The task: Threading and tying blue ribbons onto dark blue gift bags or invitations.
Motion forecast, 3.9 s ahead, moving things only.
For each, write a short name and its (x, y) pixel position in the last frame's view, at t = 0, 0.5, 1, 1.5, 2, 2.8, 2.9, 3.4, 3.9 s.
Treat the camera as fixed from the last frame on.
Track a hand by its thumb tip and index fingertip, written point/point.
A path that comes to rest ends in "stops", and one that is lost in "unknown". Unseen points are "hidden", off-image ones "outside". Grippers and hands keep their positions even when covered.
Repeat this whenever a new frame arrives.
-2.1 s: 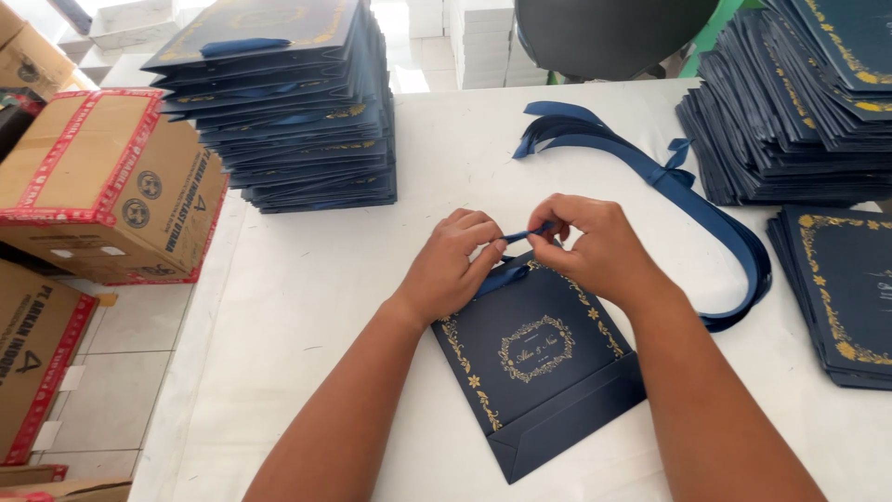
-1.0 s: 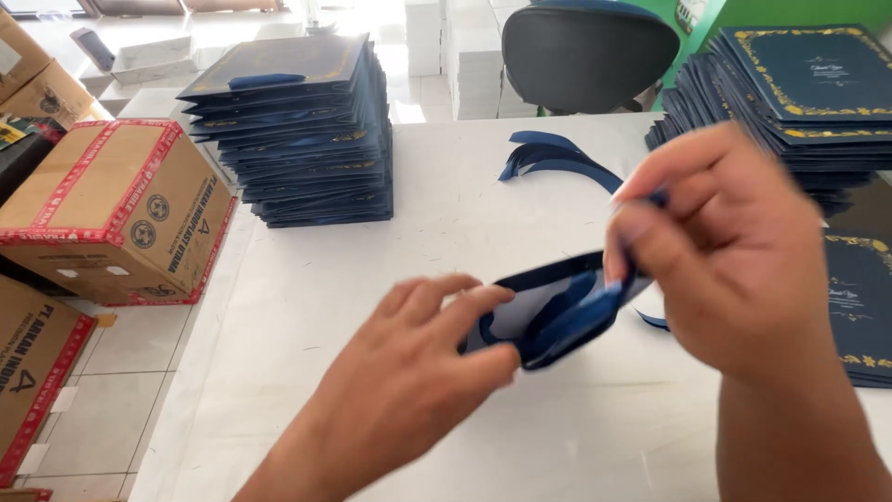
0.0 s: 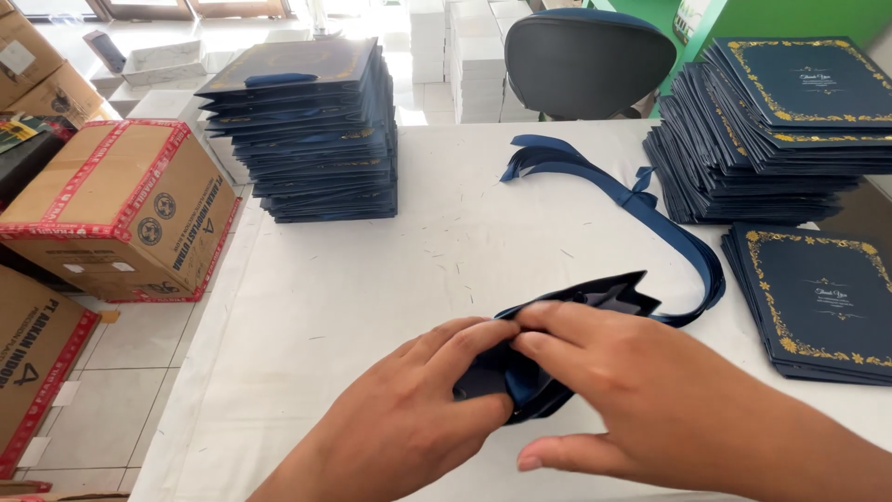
navy gift bag with gold floral border: (551, 349) (491, 320) (503, 224) outside (279, 61) (288, 98) (286, 90) (308, 75) (308, 75)
navy gift bag with gold floral border: (825, 296) (825, 296) (825, 296) (825, 296) (825, 296) (825, 296) (825, 296) (825, 296) (714, 242)
left hand: (478, 397)/(488, 409) (420, 307)/(405, 283) (463, 257)/(425, 238) (436, 278)/(437, 272) (423, 280)/(431, 266) (431, 288)/(435, 274) (431, 289)/(435, 277) (411, 298)/(419, 297) (353, 292)/(357, 295)
right hand: (516, 467)/(516, 342) (653, 326)/(646, 287) (476, 353)/(519, 269) outside (330, 56)/(345, 44) (256, 124)/(274, 73) (253, 114)/(277, 64) (238, 87)/(251, 2) (652, 288)/(708, 234)

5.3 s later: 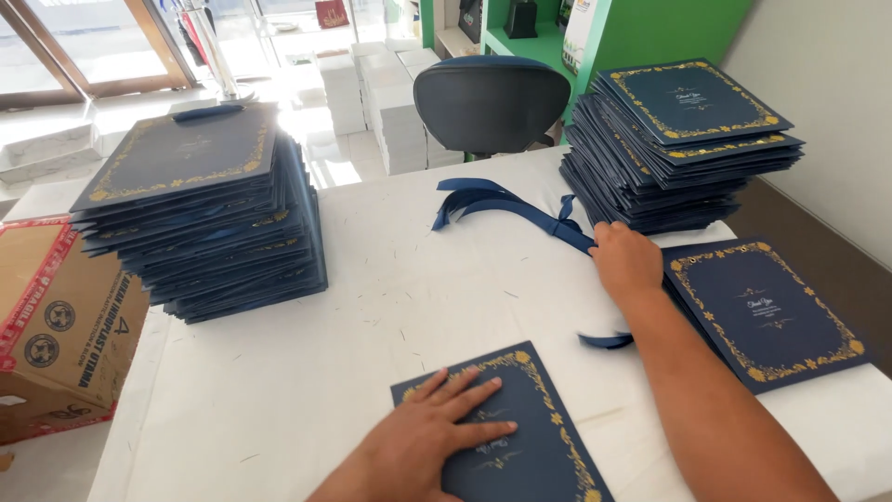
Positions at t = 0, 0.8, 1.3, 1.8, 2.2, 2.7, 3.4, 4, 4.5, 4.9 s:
navy gift bag with gold floral border: (502, 439) (453, 420) stops
blue satin ribbon strand: hidden (483, 320) (532, 315) (540, 315) (545, 312) (547, 314) (552, 311) (543, 312) stops
left hand: outside/(520, 428) (425, 374)/(419, 364) (434, 405)/(426, 410) (429, 373)/(419, 389) (434, 376)/(434, 363) (436, 375)/(434, 361) (430, 374)/(436, 366) (429, 371)/(436, 367) (430, 372)/(436, 365) (422, 377)/(432, 371)
right hand: (593, 250)/(606, 250) (527, 306)/(553, 316) (435, 395)/(403, 357) (437, 394)/(433, 365) (445, 373)/(439, 367) (450, 370)/(442, 364) (449, 373)/(445, 373) stops

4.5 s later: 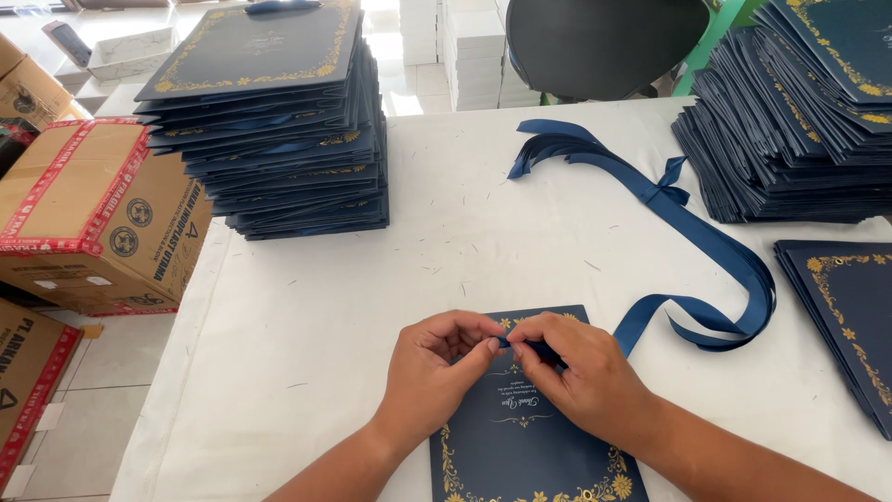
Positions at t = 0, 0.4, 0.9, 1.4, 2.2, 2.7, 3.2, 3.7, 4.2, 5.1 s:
navy gift bag with gold floral border: (530, 410) (530, 410) (530, 410) (530, 410) (541, 429) (484, 372) (478, 363) (504, 413) (533, 416) (564, 412)
blue satin ribbon strand: (649, 303) (651, 303) (655, 301) (662, 297) (678, 285) (680, 290) (708, 285) (704, 289) (684, 307) (659, 280)
left hand: (498, 341)/(506, 335) (486, 345)/(499, 341) (492, 363)/(503, 361) (502, 353)/(500, 359) (525, 398)/(507, 313) (465, 327)/(432, 288) (496, 392)/(491, 326) (530, 398)/(508, 311) (491, 352)/(480, 355) (504, 362)/(515, 321)
right hand: (518, 347)/(512, 343) (525, 349)/(510, 343) (513, 346)/(506, 357) (519, 347)/(514, 351) (548, 319)/(550, 323) (541, 315)/(546, 315) (583, 281)/(588, 283) (563, 302)/(567, 306) (528, 321)/(536, 326) (529, 317)/(532, 326)

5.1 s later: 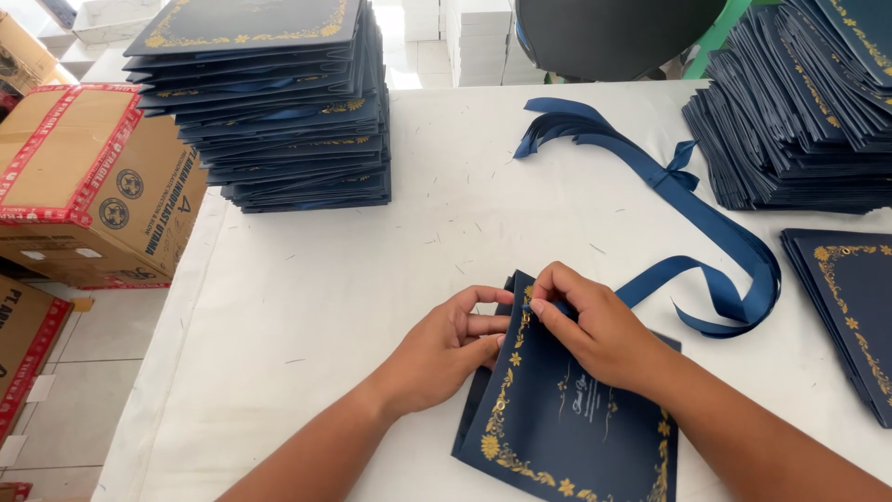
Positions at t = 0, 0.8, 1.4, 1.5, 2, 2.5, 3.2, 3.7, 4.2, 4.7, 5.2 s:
navy gift bag with gold floral border: (574, 397) (574, 394) (574, 396) (573, 397) (572, 399) (585, 405) (583, 408) (588, 414) (584, 409) (587, 413) (633, 425)
blue satin ribbon strand: (672, 266) (661, 266) (658, 266) (658, 267) (658, 269) (651, 275) (557, 324) (535, 298) (493, 312) (433, 291) (464, 327)
left hand: (511, 345)/(522, 305) (514, 327)/(526, 311) (510, 330)/(523, 316) (507, 329)/(524, 316) (504, 327)/(517, 313) (479, 324)/(494, 293) (494, 339)/(495, 316) (517, 335)/(536, 327) (489, 301)/(468, 230) (376, 238)/(348, 190) (422, 272)/(417, 250)
right hand: (537, 301)/(538, 310) (532, 326)/(535, 330) (524, 332)/(533, 335) (524, 331)/(530, 336) (519, 336)/(520, 328) (543, 313)/(522, 303) (566, 340)/(559, 305) (539, 328)/(546, 307) (512, 364)/(512, 377) (523, 374)/(520, 305) (565, 353)/(555, 268)

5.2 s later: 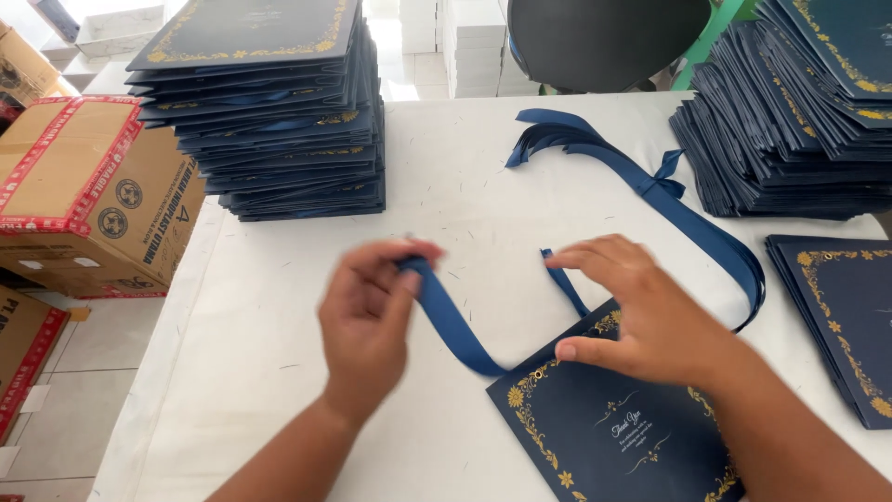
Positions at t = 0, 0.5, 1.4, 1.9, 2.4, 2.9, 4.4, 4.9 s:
blue satin ribbon strand: (453, 328) (538, 363) (514, 329) (552, 371) (554, 386) (564, 400) (563, 410) (571, 423)
left hand: (412, 274)/(408, 253) (522, 398)/(527, 383) (483, 308)/(481, 336) (493, 330)/(483, 270) (498, 331)/(501, 324) (495, 332)/(499, 325) (479, 339)/(492, 336) (484, 347)/(497, 342)
right hand: (553, 353)/(543, 270) (554, 309)/(525, 339) (507, 343)/(512, 314) (527, 331)/(528, 327) (515, 328)/(513, 328) (518, 325)/(512, 328) (518, 338)/(506, 338) (503, 331)/(503, 347)

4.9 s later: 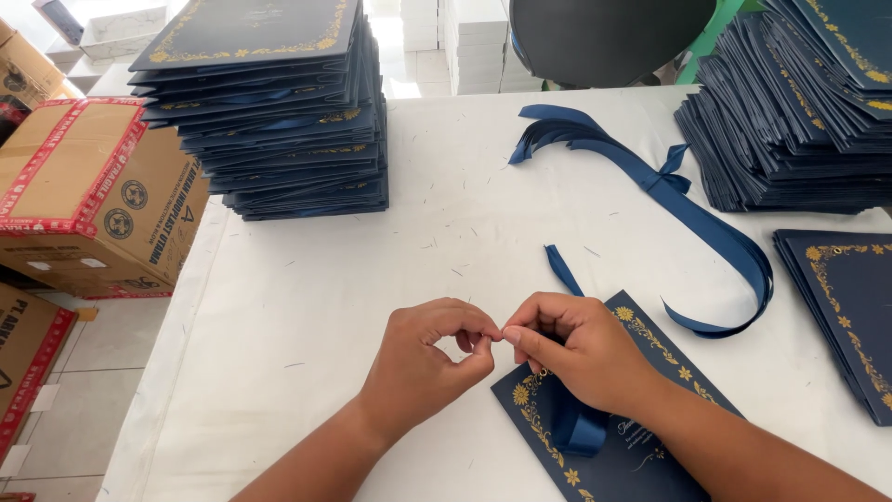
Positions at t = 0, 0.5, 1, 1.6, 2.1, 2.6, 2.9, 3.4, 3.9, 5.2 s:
navy gift bag with gold floral border: (619, 418) (619, 418) (619, 418) (594, 397) (574, 382) (574, 383) (575, 386) (567, 386) (576, 394) (497, 467)
blue satin ribbon strand: (574, 423) (574, 420) (577, 421) (604, 418) (539, 296) (546, 294) (547, 297) (547, 307) (512, 319) (499, 418)
left hand: (485, 346)/(499, 341) (495, 335)/(502, 344) (502, 331)/(506, 341) (521, 382)/(512, 349) (491, 344)/(488, 343) (468, 322)/(495, 341) (476, 333)/(500, 344) (482, 357)/(487, 359) (464, 317)/(471, 310) (466, 325)/(457, 309)
right hand: (506, 330)/(505, 346) (514, 331)/(512, 339) (513, 329)/(511, 337) (540, 346)/(547, 352) (516, 342)/(522, 348) (515, 344)/(522, 349) (514, 349)/(522, 356) (501, 365)/(509, 368) (505, 353)/(509, 352) (527, 300)/(537, 305)

